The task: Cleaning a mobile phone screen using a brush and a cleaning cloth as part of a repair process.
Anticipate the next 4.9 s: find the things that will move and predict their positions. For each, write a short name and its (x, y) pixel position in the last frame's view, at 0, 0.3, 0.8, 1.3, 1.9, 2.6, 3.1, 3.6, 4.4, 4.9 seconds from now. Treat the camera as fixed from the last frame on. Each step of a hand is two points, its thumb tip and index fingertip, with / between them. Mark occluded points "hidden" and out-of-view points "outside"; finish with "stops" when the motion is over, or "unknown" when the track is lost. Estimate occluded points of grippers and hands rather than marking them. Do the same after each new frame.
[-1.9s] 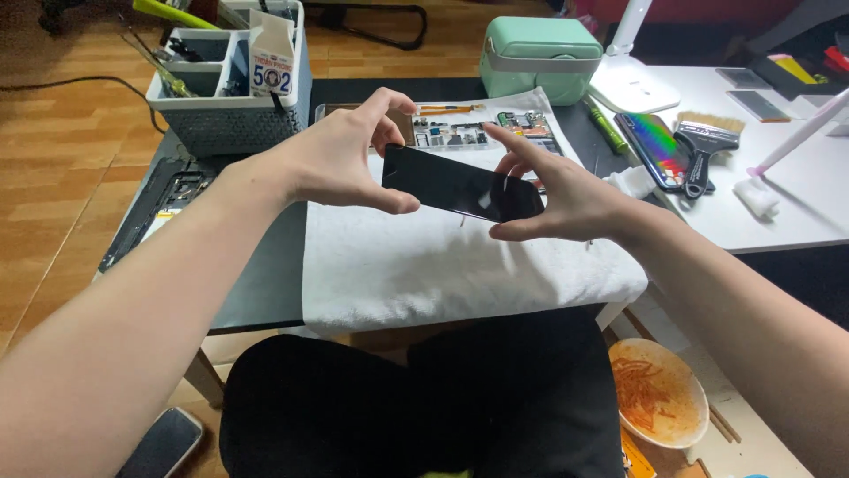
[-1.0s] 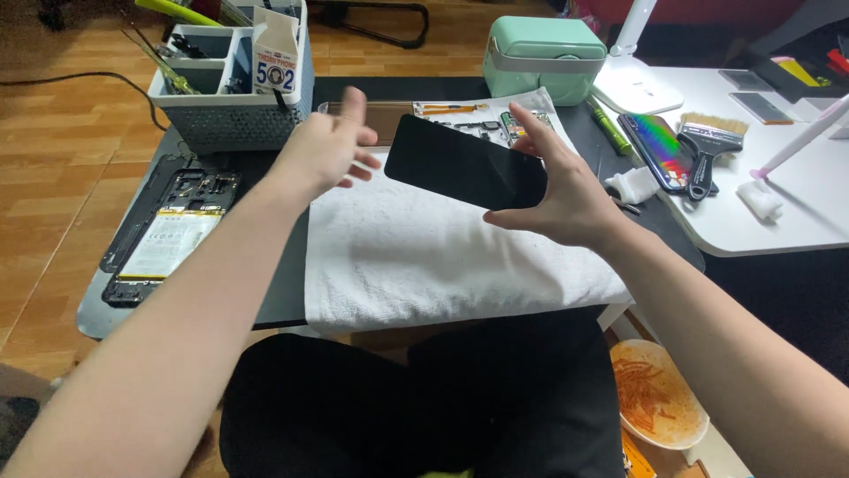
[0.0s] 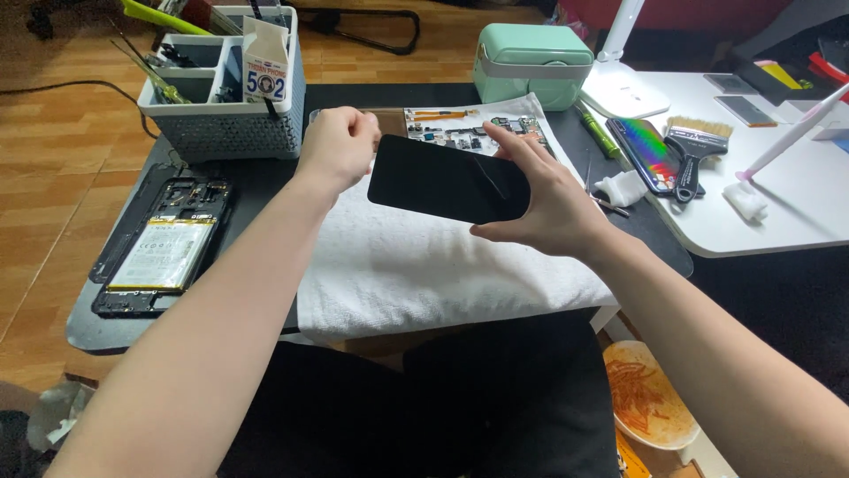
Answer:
black phone display panel: (450, 179) (451, 179) (441, 187) (434, 190) (436, 194) (434, 189) (436, 159) (436, 160) (433, 166) (426, 165)
left hand: (368, 116)/(378, 139) (320, 120)/(329, 164) (325, 148)/(338, 155) (311, 146)/(323, 161) (304, 107)/(342, 175) (365, 140)/(361, 166) (324, 133)/(340, 188) (393, 159)/(365, 149) (289, 162)/(309, 162) (286, 172)/(305, 170)
right hand: (481, 239)/(488, 123) (479, 238)/(487, 123) (471, 246)/(473, 133) (467, 247)/(463, 136) (467, 246)/(462, 142) (467, 239)/(455, 141) (460, 220)/(478, 119) (446, 217)/(481, 126) (451, 226)/(481, 131) (448, 227)/(472, 127)

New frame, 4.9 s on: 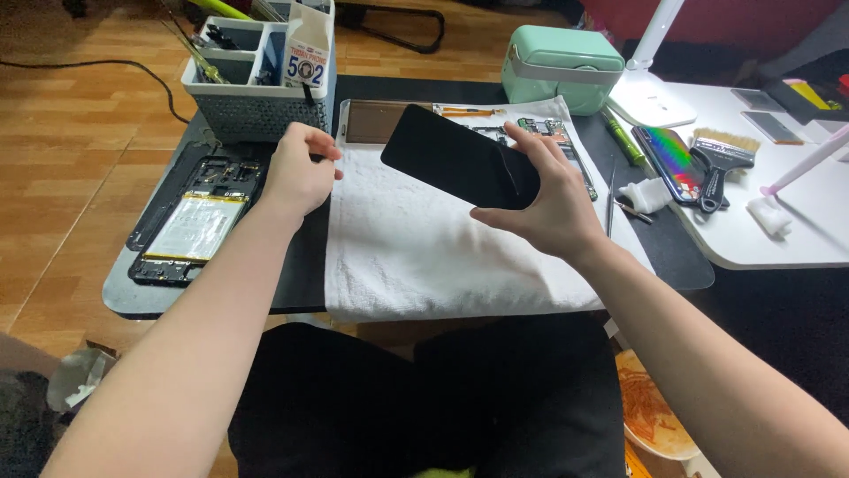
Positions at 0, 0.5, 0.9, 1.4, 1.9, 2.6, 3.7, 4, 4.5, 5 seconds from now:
black phone display panel: (462, 158) (457, 164) (456, 167) (451, 171) (452, 174) (442, 186) (443, 166) (416, 166) (386, 151) (390, 157)
left hand: (320, 157)/(338, 156) (320, 148)/(334, 143) (368, 117)/(377, 151) (381, 138)/(380, 152) (318, 131)/(333, 165) (373, 124)/(376, 158) (331, 83)/(363, 157) (373, 99)/(364, 155) (335, 96)/(315, 158) (340, 101)/(324, 164)
right hand: (478, 220)/(510, 123) (474, 223)/(507, 121) (475, 228)/(504, 125) (468, 230)/(495, 125) (474, 235)/(497, 128) (465, 245)/(478, 140) (471, 206)/(461, 130) (448, 207)/(428, 136) (539, 171)/(514, 147) (423, 130)/(456, 115)

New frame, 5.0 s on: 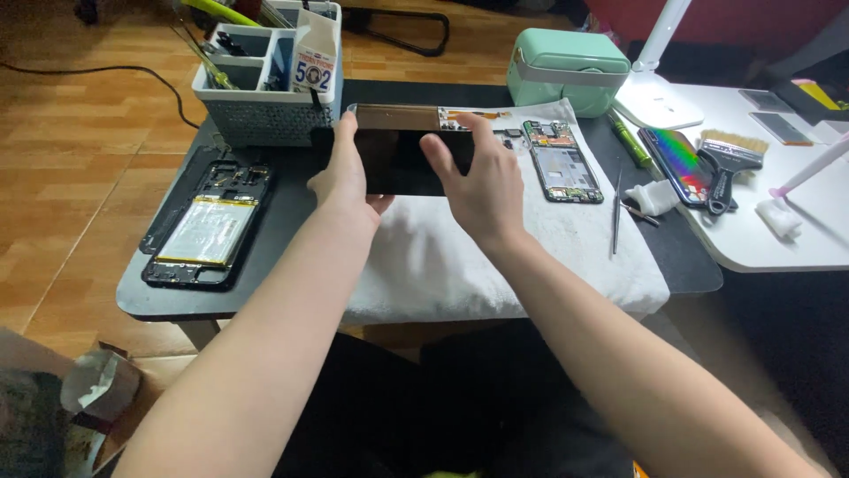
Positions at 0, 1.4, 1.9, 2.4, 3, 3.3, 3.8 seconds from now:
black phone display panel: (398, 162) (404, 141) (402, 148) (399, 139) (404, 153) (418, 166) (437, 154)
left hand: (350, 108)/(333, 169) (339, 94)/(345, 158) (342, 103)/(352, 162) (341, 89)/(346, 144) (353, 99)/(353, 137) (380, 105)/(372, 119) (391, 95)/(380, 89)
right hand: (431, 136)/(463, 120) (447, 180)/(485, 148) (472, 163)/(474, 167) (548, 148)/(523, 156) (534, 202)/(513, 210) (477, 156)/(463, 168) (459, 204)/(458, 145)

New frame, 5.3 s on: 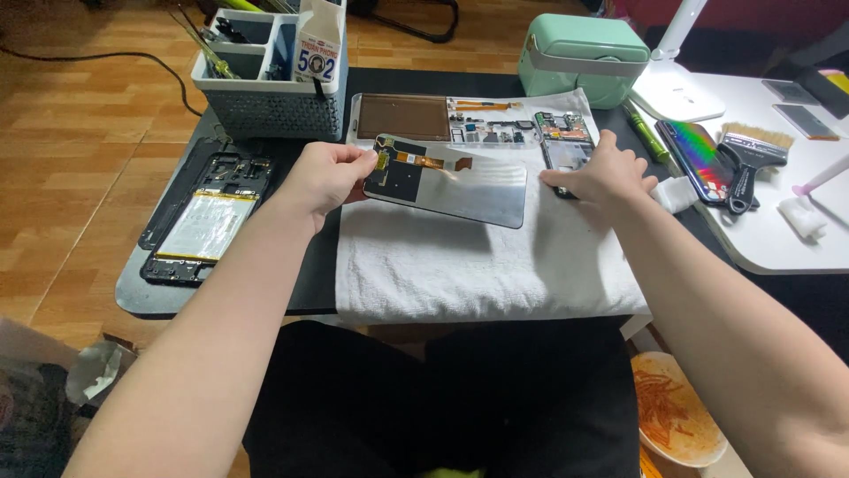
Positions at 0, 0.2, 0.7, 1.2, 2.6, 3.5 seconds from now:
black phone display panel: (446, 182) (441, 176) (448, 171) (450, 159) (443, 149) (474, 143)
phone midframe with circuit board: (568, 153) (568, 152) (575, 99) (525, 98) (482, 125) (479, 142)
left hand: (376, 156)/(377, 159) (369, 154)/(373, 158) (377, 150)/(381, 155) (381, 150)/(382, 152) (428, 162)/(425, 165) (431, 157)/(424, 167)
right hand: (539, 176)/(606, 136) (542, 174)/(614, 131) (577, 159)/(634, 74) (489, 153)/(536, 97) (437, 99)/(478, 157) (484, 115)/(519, 164)

